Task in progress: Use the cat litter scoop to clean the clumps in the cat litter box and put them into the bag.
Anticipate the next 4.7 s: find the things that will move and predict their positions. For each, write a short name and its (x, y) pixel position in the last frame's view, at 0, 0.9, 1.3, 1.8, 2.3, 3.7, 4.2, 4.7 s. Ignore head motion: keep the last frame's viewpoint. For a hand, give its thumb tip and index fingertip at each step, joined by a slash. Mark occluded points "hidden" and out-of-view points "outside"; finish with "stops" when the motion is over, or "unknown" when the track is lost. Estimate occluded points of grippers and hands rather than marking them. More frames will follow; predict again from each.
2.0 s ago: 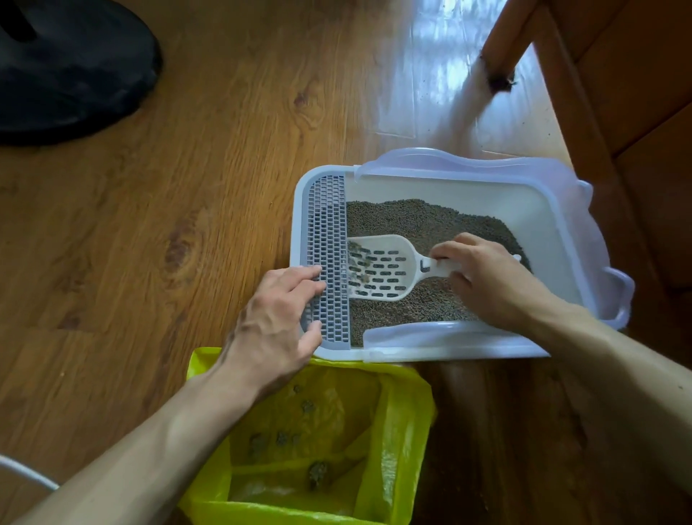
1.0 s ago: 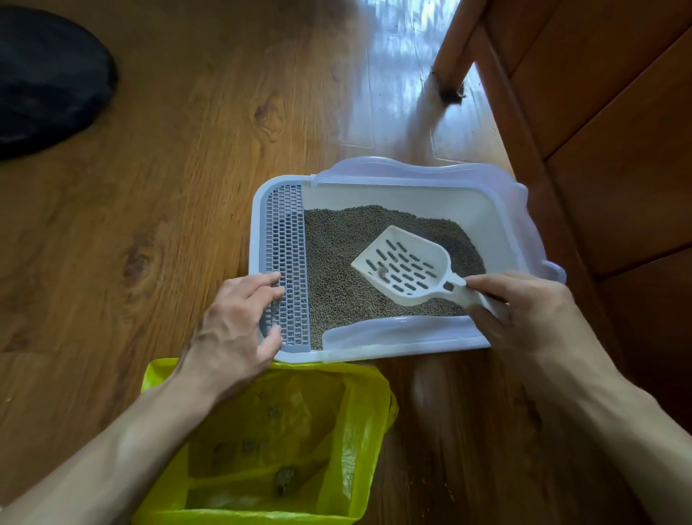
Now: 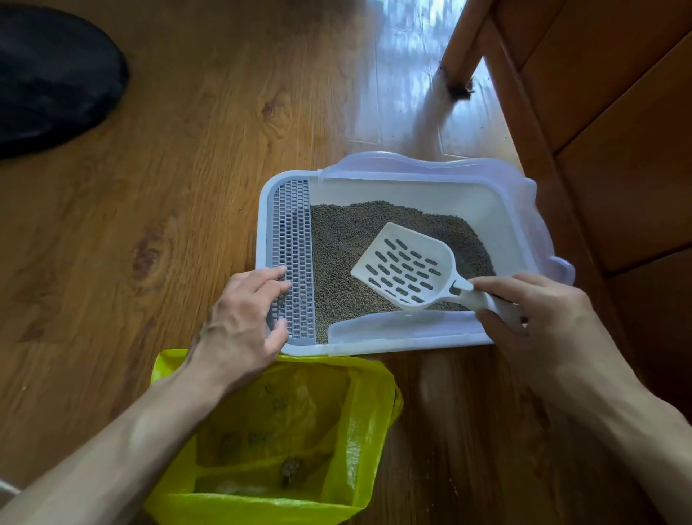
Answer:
white slotted litter scoop: (435, 278) (461, 297) (429, 288) (427, 279) (446, 276) (445, 279) hidden hidden
right hand: (481, 311)/(467, 285) (500, 298)/(491, 297) (458, 292)/(448, 287) (463, 285)/(450, 282) (486, 300)/(474, 280) (490, 308)/(476, 286) unknown

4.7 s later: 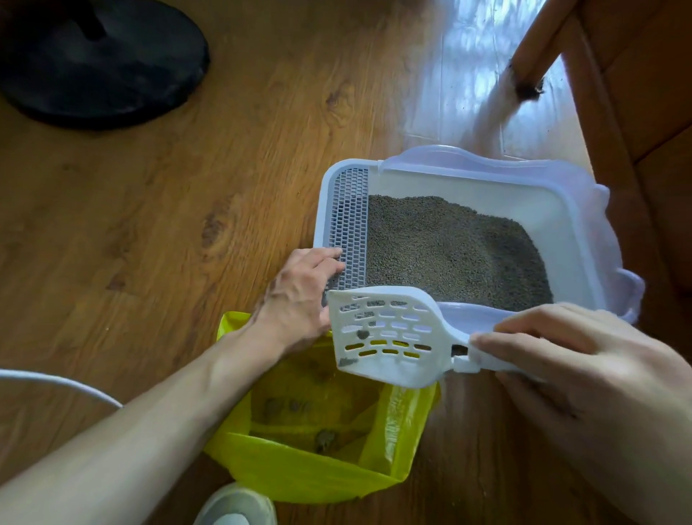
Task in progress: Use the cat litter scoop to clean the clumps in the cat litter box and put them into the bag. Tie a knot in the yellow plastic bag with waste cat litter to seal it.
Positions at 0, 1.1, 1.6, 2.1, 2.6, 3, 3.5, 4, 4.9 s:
white slotted litter scoop: hidden (471, 285) (481, 275) (474, 271) (467, 284) (471, 305) stops
yellow plastic bag: (322, 417) (322, 417) (322, 417) (322, 417) (322, 417) (322, 417) (322, 417) (246, 429) (101, 457)

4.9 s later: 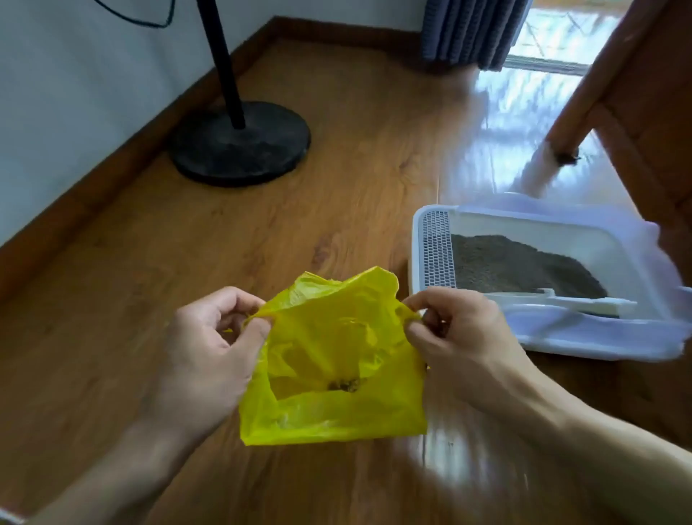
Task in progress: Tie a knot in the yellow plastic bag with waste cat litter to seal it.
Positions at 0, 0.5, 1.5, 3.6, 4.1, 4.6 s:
yellow plastic bag: (333, 363) (335, 363) (326, 418) (315, 339) (305, 369) (293, 401)
left hand: (269, 318)/(275, 315) (261, 328)/(262, 326) (197, 375)/(231, 377) (140, 265)/(158, 230) unknown
right hand: (411, 319)/(401, 319) (412, 320)/(397, 310) (440, 374)/(425, 383) (496, 273)/(491, 217) unknown

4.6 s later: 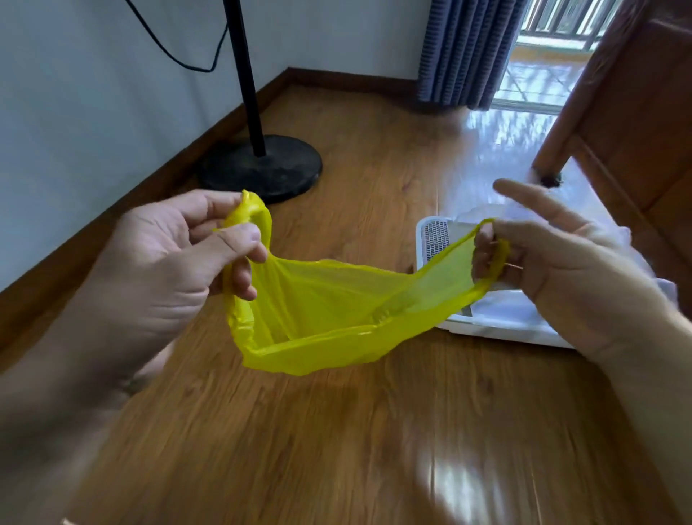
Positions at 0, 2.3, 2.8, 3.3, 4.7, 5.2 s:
yellow plastic bag: (337, 316) (340, 339) (343, 354) (350, 394) (352, 425) (347, 422)
left hand: (256, 238)/(258, 222) (281, 290)/(285, 289) (270, 284)/(276, 304) (318, 316)/(321, 320) (371, 393)/(378, 363) (330, 351)/(344, 359)
right hand: (497, 224)/(488, 186) (405, 312)/(396, 316) (398, 313)/(385, 324) (388, 303)/(381, 319) (334, 368)/(346, 385) (325, 368)/(338, 310)

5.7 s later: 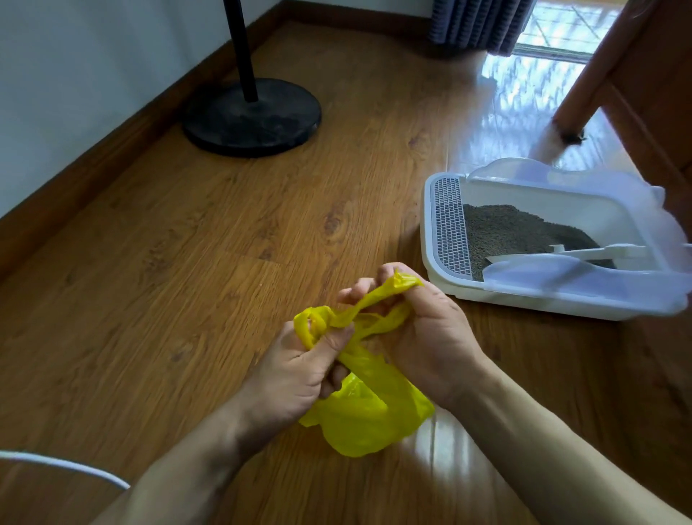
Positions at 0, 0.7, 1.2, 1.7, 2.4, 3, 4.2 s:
yellow plastic bag: (365, 401) (344, 383) (328, 378) (327, 374) (332, 381) (329, 384) (329, 390)
left hand: (355, 322)/(354, 361) (312, 299)/(337, 310) (295, 294)/(321, 300) (296, 289)/(322, 294) (312, 297)/(334, 310) (303, 297)/(328, 308) (318, 302)/(341, 317)
right hand: (382, 273)/(376, 281) (380, 297)/(361, 316) (361, 352)/(344, 340) (347, 353)/(347, 308) (355, 354)/(349, 334) (369, 311)/(379, 368) (343, 363)/(350, 352)

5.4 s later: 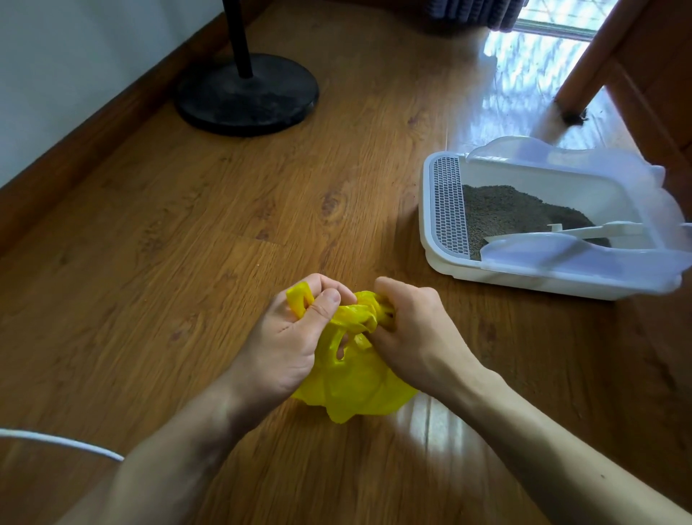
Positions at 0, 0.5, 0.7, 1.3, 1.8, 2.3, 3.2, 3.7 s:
yellow plastic bag: (353, 370) (360, 367) (364, 370) (354, 356) (352, 351) (353, 343) (353, 317) (354, 300)
left hand: (338, 288)/(354, 307) (334, 290)/(335, 305) (330, 289)/(334, 306) (297, 276)/(312, 291) (298, 280)/(295, 280) (270, 263)/(279, 277) (228, 267)/(222, 279) (200, 266)/(196, 274)
right hand: (367, 321)/(382, 321) (377, 326)/(362, 302) (370, 334)/(364, 318) (351, 317)/(351, 283) (377, 293)/(383, 275) (384, 288)/(382, 290) (444, 253)/(434, 264) (473, 255)/(460, 265)

